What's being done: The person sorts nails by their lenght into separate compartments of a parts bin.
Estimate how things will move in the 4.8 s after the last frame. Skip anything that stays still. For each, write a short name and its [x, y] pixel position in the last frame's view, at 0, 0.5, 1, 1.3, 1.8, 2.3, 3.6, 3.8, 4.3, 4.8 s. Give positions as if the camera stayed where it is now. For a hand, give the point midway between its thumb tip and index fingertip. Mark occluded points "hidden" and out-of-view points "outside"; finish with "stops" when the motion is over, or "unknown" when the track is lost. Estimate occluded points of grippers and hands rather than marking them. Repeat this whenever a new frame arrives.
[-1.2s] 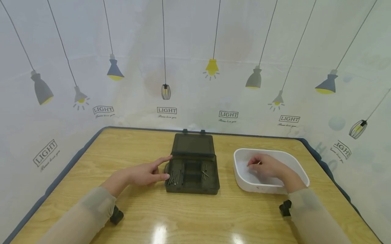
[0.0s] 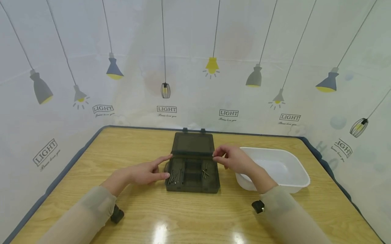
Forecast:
translucent dark gray hinged parts bin lid: [193, 143] [193, 143] [193, 143] [193, 143] [193, 143] [193, 143] [193, 141] [193, 139] [192, 135] [193, 134]
left hand: [173, 163] [173, 163] [173, 163] [172, 162] [171, 145] [176, 143] [175, 145] [174, 144] [173, 142] [173, 140]
right hand: [214, 157] [210, 159] [213, 156] [215, 150] [212, 140] [212, 144] unknown

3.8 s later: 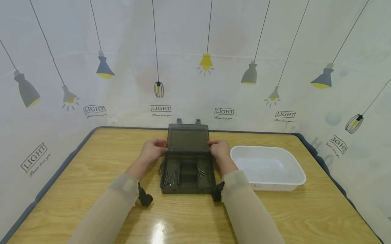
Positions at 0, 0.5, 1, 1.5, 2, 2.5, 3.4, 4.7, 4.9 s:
translucent dark gray hinged parts bin lid: [188, 138] [187, 135] [188, 133] [188, 134] [188, 137] [188, 145] [188, 159] [187, 170] [187, 170]
left hand: [169, 144] [168, 142] [168, 140] [168, 137] [167, 137] [166, 144] [166, 160] [167, 174] [167, 174]
right hand: [209, 146] [209, 142] [209, 138] [211, 133] [212, 134] [212, 142] [212, 161] [209, 178] [209, 178]

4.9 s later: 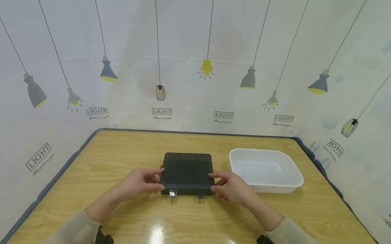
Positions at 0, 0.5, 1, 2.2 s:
left hand: [167, 175] [174, 172] [181, 179] [181, 180]
right hand: [209, 179] [199, 177] [195, 178] [195, 181]

